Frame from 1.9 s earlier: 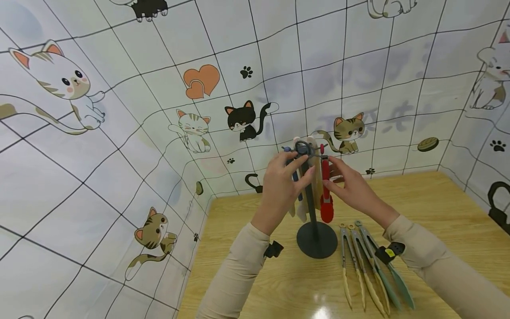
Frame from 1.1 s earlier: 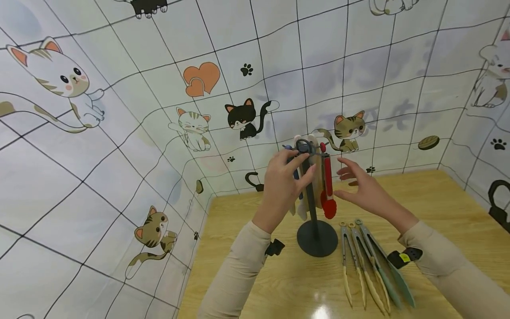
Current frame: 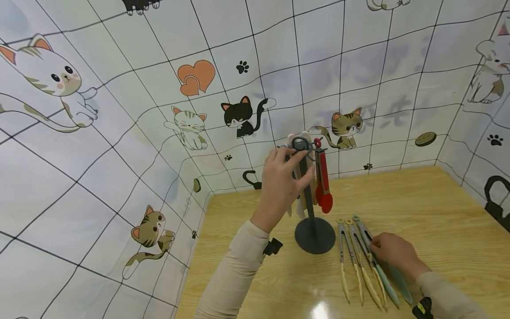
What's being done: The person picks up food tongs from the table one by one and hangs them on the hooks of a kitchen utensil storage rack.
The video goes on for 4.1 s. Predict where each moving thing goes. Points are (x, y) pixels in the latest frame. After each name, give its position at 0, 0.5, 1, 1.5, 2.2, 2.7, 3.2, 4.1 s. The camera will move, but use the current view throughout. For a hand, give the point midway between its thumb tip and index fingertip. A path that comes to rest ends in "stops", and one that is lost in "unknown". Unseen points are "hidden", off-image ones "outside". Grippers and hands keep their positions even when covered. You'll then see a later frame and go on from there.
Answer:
teal tongs: (379, 260) (380, 259) (384, 258) (381, 222) (360, 187) (354, 186) (349, 186) (344, 187)
right hand: (373, 249) (375, 253) (381, 247) (378, 204) (358, 175) (353, 175) (348, 175) (344, 177)

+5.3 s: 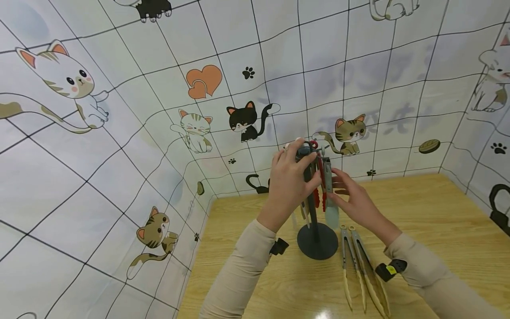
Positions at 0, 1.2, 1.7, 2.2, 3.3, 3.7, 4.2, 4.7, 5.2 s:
teal tongs: (329, 190) (323, 181) stops
yellow tongs: (368, 270) (368, 270) (368, 270) (368, 270) (377, 244) (363, 195) (354, 189) (348, 188) (344, 190)
right hand: (333, 181) (347, 196) (364, 251) (366, 259) (373, 222) (363, 184) (352, 178) (348, 180) (344, 181)

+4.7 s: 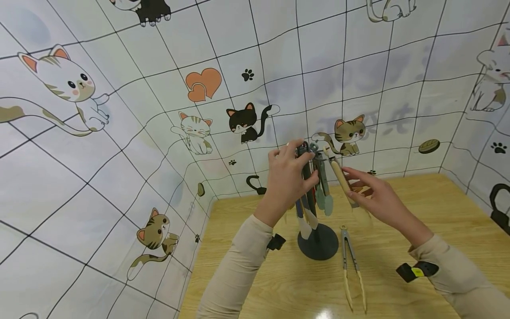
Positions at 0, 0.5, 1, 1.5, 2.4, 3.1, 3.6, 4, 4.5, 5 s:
yellow tongs: (347, 189) (343, 191) (331, 188) (328, 188) (325, 182) stops
yellow tongs: (351, 269) (351, 269) (351, 269) (351, 269) (351, 267) (352, 268) (357, 227) (356, 196) (351, 193) (346, 193)
right hand: (348, 180) (343, 181) (335, 182) (333, 183) (350, 252) (348, 258) (359, 210) (359, 186) (353, 185) (347, 185)

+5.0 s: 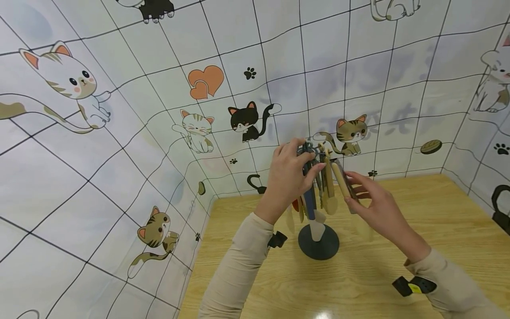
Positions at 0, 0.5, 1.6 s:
yellow tongs: (348, 193) (339, 193) (328, 189)
right hand: (349, 185) (343, 187) (336, 184)

